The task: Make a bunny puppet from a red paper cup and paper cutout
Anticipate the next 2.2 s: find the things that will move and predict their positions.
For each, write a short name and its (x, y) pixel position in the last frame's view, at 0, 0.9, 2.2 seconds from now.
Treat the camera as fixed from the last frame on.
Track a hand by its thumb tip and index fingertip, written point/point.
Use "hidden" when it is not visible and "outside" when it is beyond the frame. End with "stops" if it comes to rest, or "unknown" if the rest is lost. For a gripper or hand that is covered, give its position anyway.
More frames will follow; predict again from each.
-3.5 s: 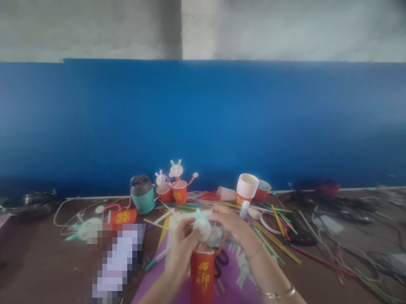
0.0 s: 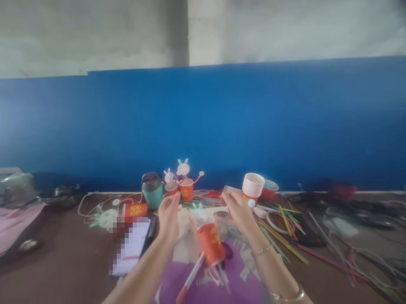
left hand: (179, 192)/(177, 200) (125, 264)/(129, 238) (157, 175)/(150, 176)
right hand: (223, 192)/(222, 202) (222, 188)/(222, 201) (234, 184)/(242, 204)

